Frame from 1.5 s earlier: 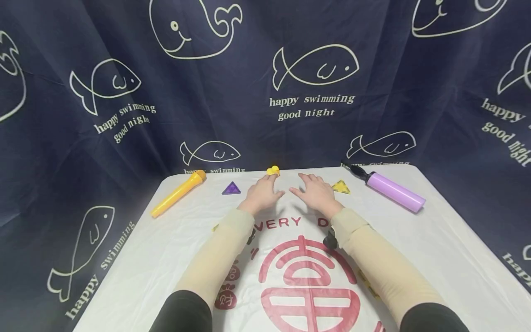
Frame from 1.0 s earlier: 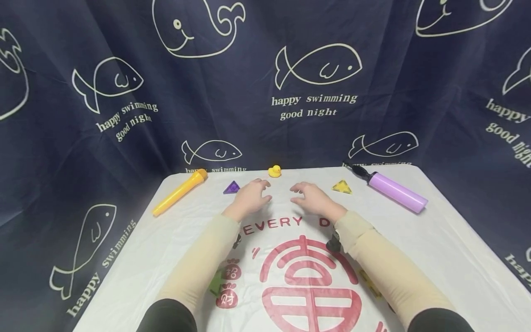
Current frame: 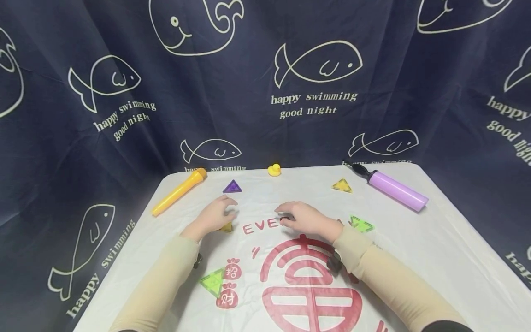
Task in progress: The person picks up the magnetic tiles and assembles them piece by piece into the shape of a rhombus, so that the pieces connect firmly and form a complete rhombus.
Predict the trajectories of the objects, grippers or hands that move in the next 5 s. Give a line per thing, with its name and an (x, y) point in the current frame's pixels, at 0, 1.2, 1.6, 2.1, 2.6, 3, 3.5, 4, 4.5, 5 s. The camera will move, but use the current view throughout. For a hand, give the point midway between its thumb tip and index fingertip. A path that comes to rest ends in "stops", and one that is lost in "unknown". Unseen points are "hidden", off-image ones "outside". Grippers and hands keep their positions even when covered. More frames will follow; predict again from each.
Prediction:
yellow triangular magnetic tile: (227, 227) (227, 223) (227, 223) (227, 223) (227, 222) (227, 222) (229, 221) (235, 220) (246, 217) (257, 211)
green triangular magnetic tile: (213, 282) (213, 282) (214, 282) (214, 282) (232, 269) (250, 254) (276, 229) (284, 221) stops
left hand: (241, 210) (235, 224) (235, 225) (235, 225) (235, 224) (234, 224) (235, 222) (237, 219) (246, 216) (256, 210)
right hand: (283, 219) (237, 271) (229, 289) (231, 290) (250, 277) (265, 262) (288, 241) (293, 230) (291, 222) (289, 219)

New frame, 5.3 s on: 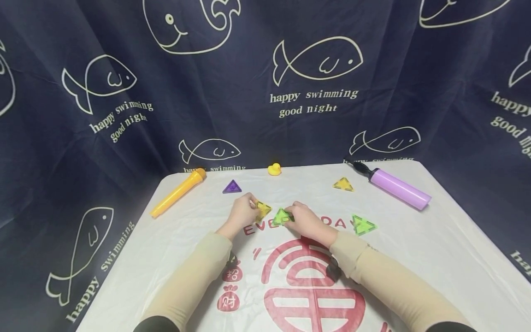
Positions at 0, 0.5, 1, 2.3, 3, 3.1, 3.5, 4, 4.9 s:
yellow triangular magnetic tile: (262, 210) (270, 209) (273, 208) (274, 211) (275, 211) (274, 211) (275, 208) (277, 206) (278, 205)
left hand: (262, 209) (270, 210) (274, 212) (261, 213) (231, 195) (230, 193) (231, 190) (234, 190) (237, 188)

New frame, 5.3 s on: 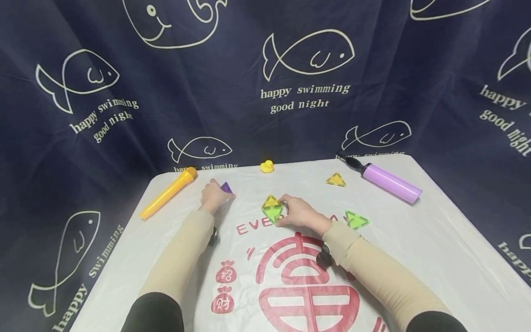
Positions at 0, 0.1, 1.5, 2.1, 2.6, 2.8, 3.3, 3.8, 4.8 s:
purple triangular magnetic tile: (226, 189) (226, 190) (251, 211) (255, 212) (257, 209) (260, 209) stops
left hand: (228, 190) (229, 192) (254, 212) (259, 212) (263, 211) (266, 210) stops

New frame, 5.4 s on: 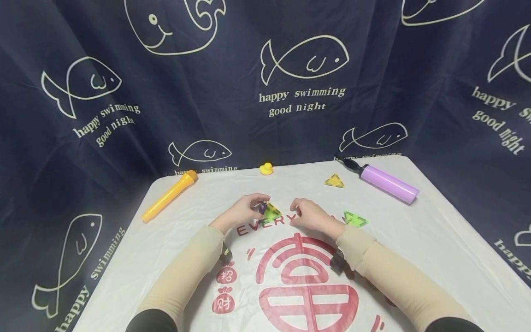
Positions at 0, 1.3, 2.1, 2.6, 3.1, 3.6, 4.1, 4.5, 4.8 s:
yellow triangular magnetic tile: (272, 208) (232, 213) stops
green triangular magnetic tile: (271, 214) (235, 220) stops
purple triangular magnetic tile: (263, 209) (226, 220) stops
green triangular magnetic tile: (354, 219) hidden (340, 221) (307, 224) (297, 227) stops
left hand: (271, 209) (233, 220) (233, 219) (234, 219) (234, 220) (236, 222) (279, 248) (300, 251) (302, 248)
right hand: (296, 217) (340, 226) (352, 231) (320, 234) (309, 239) (312, 238) (335, 245) (359, 265) (367, 278)

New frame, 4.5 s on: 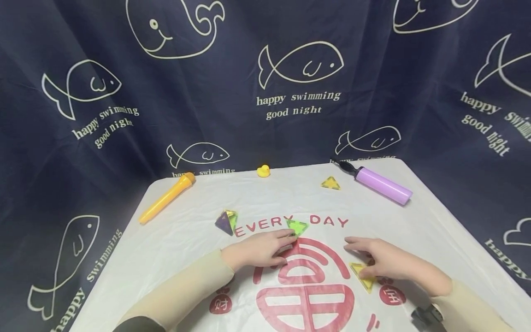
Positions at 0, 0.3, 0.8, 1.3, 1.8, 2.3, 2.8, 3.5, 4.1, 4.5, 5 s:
yellow triangular magnetic tile: (364, 275) (364, 274) (359, 267) (343, 248) (334, 232) (324, 217) (311, 210) (299, 210) stops
right hand: (355, 264) (362, 276) (359, 271) (342, 251) (335, 235) (328, 214) (318, 209) (308, 210) (306, 215) stops

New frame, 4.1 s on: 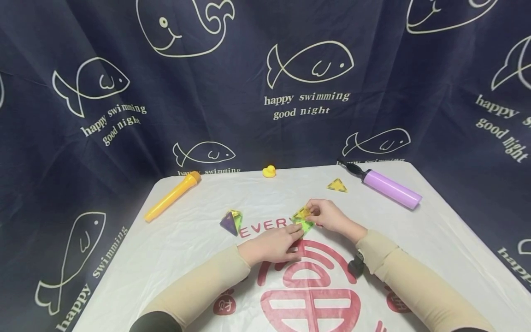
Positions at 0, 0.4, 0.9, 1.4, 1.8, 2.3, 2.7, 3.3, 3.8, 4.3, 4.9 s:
yellow triangular magnetic tile: (337, 185) (337, 185) (337, 185) (337, 185) (337, 185) (337, 185) (336, 185) (336, 191) (338, 202) (337, 215) (338, 221)
right hand: (313, 217) (314, 218) (311, 219) (313, 219) (325, 212) (337, 198) (341, 190) (344, 196) (346, 210) (342, 225) (342, 226)

